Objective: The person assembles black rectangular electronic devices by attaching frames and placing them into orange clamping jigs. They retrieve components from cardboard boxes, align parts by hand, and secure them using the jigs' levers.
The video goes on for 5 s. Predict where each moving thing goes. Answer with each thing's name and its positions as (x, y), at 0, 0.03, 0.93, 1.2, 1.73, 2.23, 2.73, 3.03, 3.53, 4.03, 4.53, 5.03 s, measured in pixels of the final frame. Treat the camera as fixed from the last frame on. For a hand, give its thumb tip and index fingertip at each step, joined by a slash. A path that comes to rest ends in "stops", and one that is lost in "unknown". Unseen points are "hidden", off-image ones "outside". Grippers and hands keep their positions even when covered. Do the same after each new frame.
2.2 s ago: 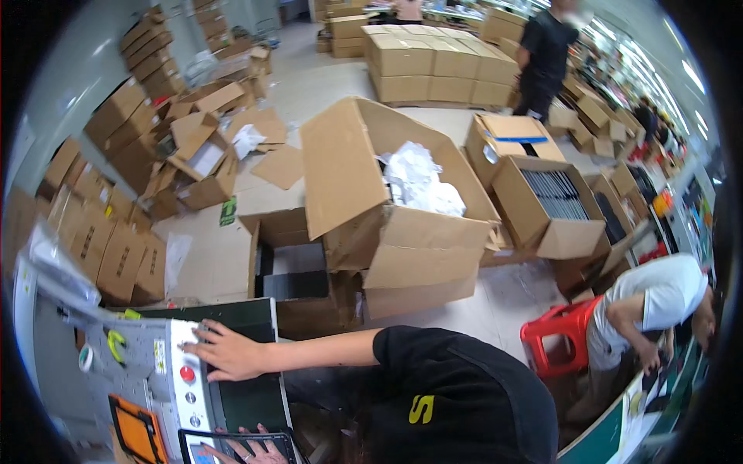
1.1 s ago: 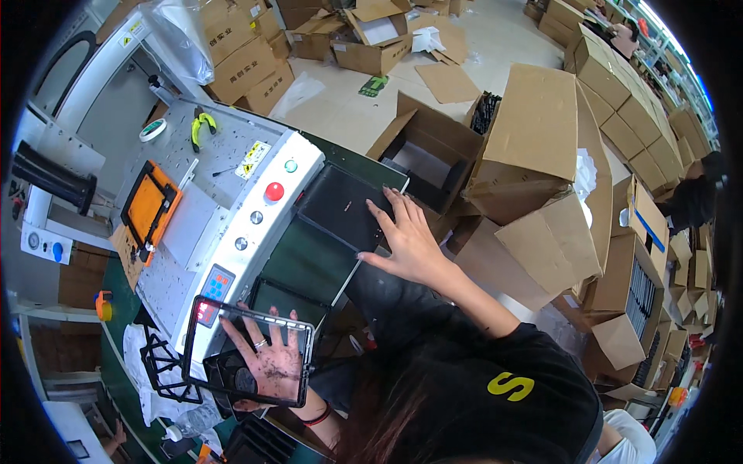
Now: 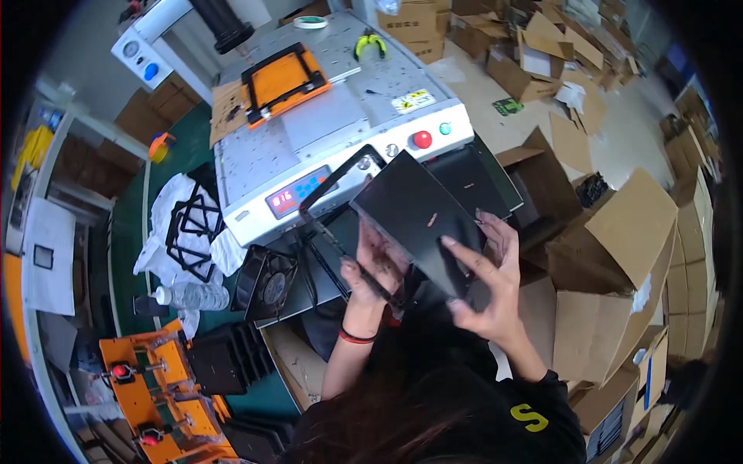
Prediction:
black rectangular plastic frame: (365, 227) (365, 227) (378, 230) (379, 231) (378, 236) (375, 238) (376, 253) (311, 305) (285, 449) outside outside outside
black tablet back panel: (420, 223) (412, 230) (382, 225) (382, 227) (380, 231) (377, 238) (378, 253) (317, 300) (287, 441) outside outside outside
left hand: (333, 268)/(368, 197) (337, 266)/(371, 200) (337, 263)/(382, 182) (344, 264)/(387, 181) (337, 264)/(385, 184) (323, 269)/(383, 195) (339, 301)/(391, 229) (283, 365)/(309, 253) outside/(245, 434) outside outside outside
right hand: (461, 297)/(458, 237) (447, 302)/(445, 244) (410, 304)/(411, 247) (411, 300)/(409, 246) (407, 298)/(404, 249) (398, 281)/(382, 245) (398, 292)/(379, 259) (391, 270)/(364, 237) (338, 418)/(316, 424) outside outside outside

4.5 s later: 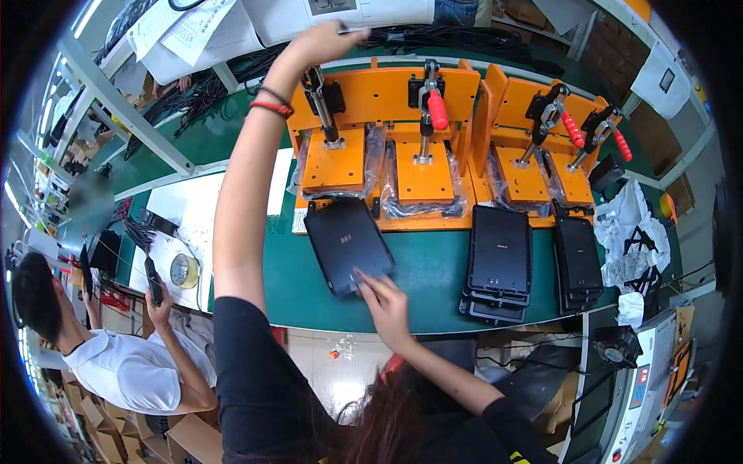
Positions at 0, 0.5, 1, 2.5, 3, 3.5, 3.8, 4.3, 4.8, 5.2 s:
black rectangular plastic frame: (348, 245) (345, 205) (340, 205) hidden hidden hidden hidden hidden hidden hidden
black tablet back panel: (348, 245) (345, 204) (340, 204) hidden hidden hidden hidden hidden hidden hidden
assembled black tablet cover: hidden hidden hidden (393, 308) (403, 303) (390, 298) (409, 324) (601, 297) (573, 250) (581, 240)
red-handled clamp lever: (331, 35) (317, 44) (317, 44) (307, 36) (313, 115) stops
left hand: (359, 29)/(339, 25) (279, 203)/(286, 198) (299, 174)/(306, 186) (264, 20)/(302, 31) (339, 213)/(342, 202) unknown
right hand: (365, 285)/(361, 269) (342, 207)/(340, 203) (333, 193)/(328, 195) (396, 350)/(390, 348) (402, 341)/(395, 336) (396, 327)/(382, 335) (409, 355)/(399, 358) (576, 343)/(563, 350) (580, 273)/(575, 282) (593, 270)/(587, 281)

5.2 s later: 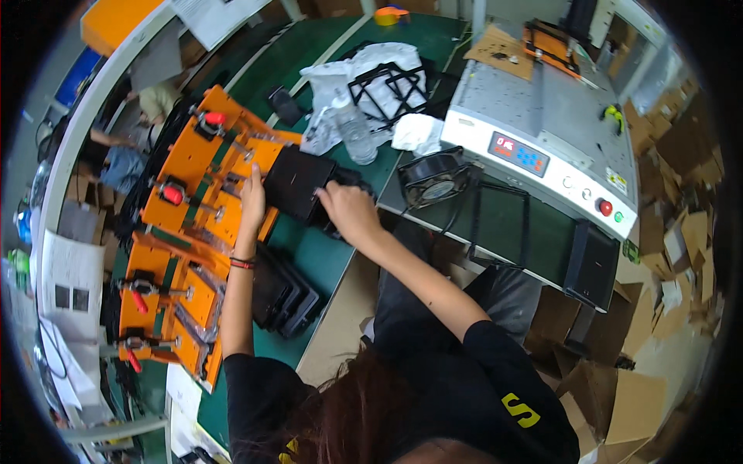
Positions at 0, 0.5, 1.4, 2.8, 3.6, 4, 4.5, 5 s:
assembled black tablet cover: (300, 183) (291, 177) (385, 189) stops
crumpled white packing sheet: hidden hidden (625, 450) (568, 458) (571, 452) (570, 453) outside outside
left hand: (254, 165)/(263, 173) (244, 157)/(265, 152) (484, 242)/(498, 233) (563, 287)/(590, 257) (562, 286)/(589, 256) (567, 287)/(588, 253) (571, 304)/(594, 261) (574, 299)/(596, 262)
right hand: (321, 191)/(334, 197) (329, 184)/(321, 163) (489, 296)/(510, 280) (555, 457)/(556, 462) (559, 449)/(554, 457) (563, 448)/(557, 458) (581, 392)/(589, 391) (588, 383)/(589, 382)

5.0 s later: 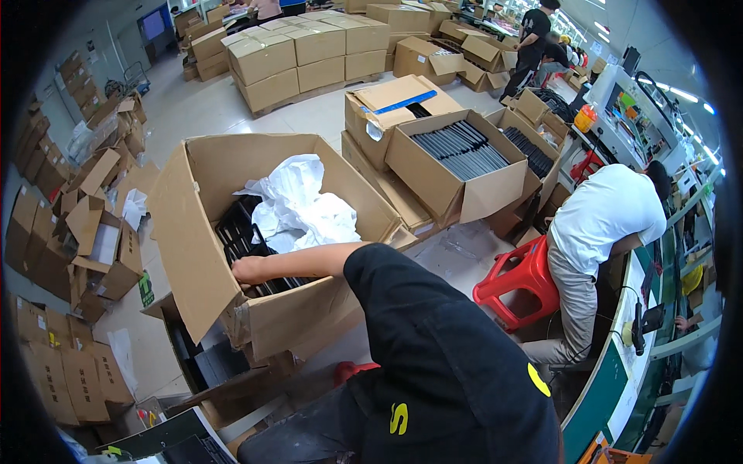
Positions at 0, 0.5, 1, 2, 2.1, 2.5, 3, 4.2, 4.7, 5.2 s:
black rectangular plastic frame: hidden (239, 162) outside outside outside outside outside hidden hidden hidden
left hand: (235, 459)/outside outside outside outside unknown
right hand: (243, 282)/(240, 278) (234, 161)/(235, 155) outside/(220, 461) outside outside outside (236, 440)/(225, 440) unknown

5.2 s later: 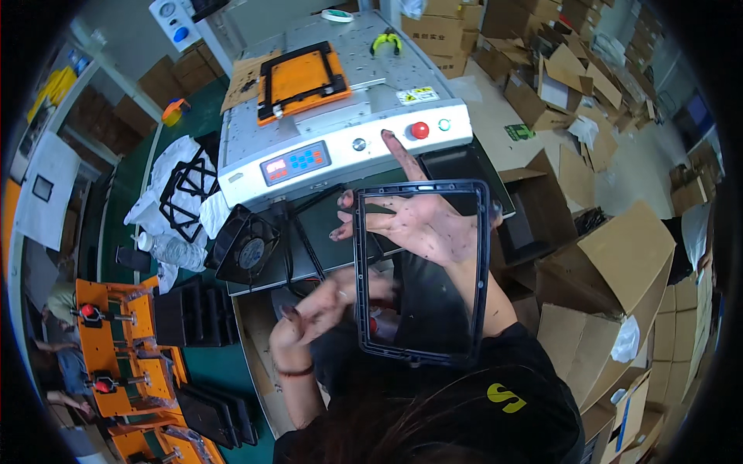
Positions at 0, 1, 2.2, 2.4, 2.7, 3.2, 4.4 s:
black rectangular plastic frame: (420, 273) (348, 288) (342, 269) (341, 270) (340, 272) (327, 296) (213, 356)
black tablet back panel: (455, 169) (457, 185) (339, 267) (339, 269) (337, 275) (322, 299) (200, 369)
left hand: (288, 311)/(376, 271) (321, 317)/(369, 247) (305, 318)/(350, 233) (305, 314)/(351, 234) (315, 314)/(358, 243) (307, 295)/(360, 253) (196, 420)/(198, 354)
right hand: (493, 212)/(373, 137) (448, 206)/(484, 160) (368, 326)/(369, 265) (368, 323)/(365, 267) (364, 326)/(352, 285) (380, 306)/(374, 258) (247, 365)/(227, 357)

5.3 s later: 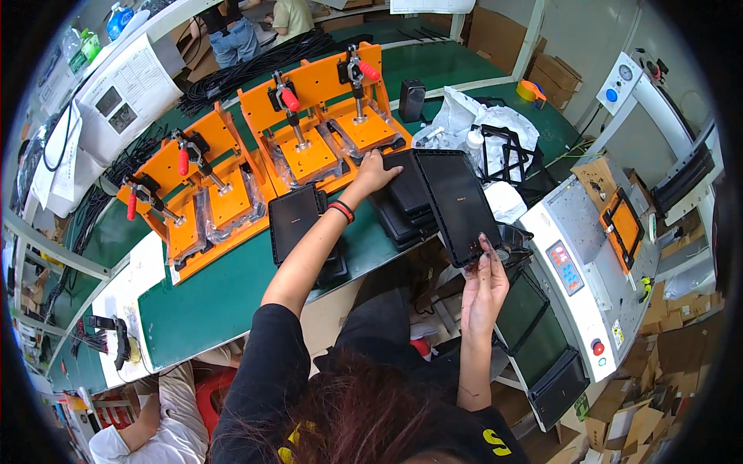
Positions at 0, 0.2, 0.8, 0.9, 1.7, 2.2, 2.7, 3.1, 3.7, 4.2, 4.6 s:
black rectangular plastic frame: (457, 205) (459, 206) (444, 177) (434, 176) (400, 148) (417, 139) stops
black tablet back panel: (457, 205) (459, 206) (444, 177) (434, 176) (400, 148) (417, 139) stops
red-handled clamp lever: (369, 71) (369, 71) (379, 75) (369, 78) (350, 17) (340, 29) stops
left hand: (399, 169)/(378, 155) (389, 152)/(366, 137) (411, 89)/(404, 74) (392, 87)/(390, 82) (365, 27)/(359, 20) (353, 154)/(358, 143) (358, 156)/(358, 152) (363, 155)/(367, 148) (362, 156)/(371, 149) (357, 157)/(352, 155) (361, 157)/(351, 158)
right hand: (484, 257)/(483, 239) (485, 256)/(484, 239) (463, 217)/(459, 204) (458, 215)/(454, 202) (408, 151)/(405, 148) (426, 151)/(424, 146) stops

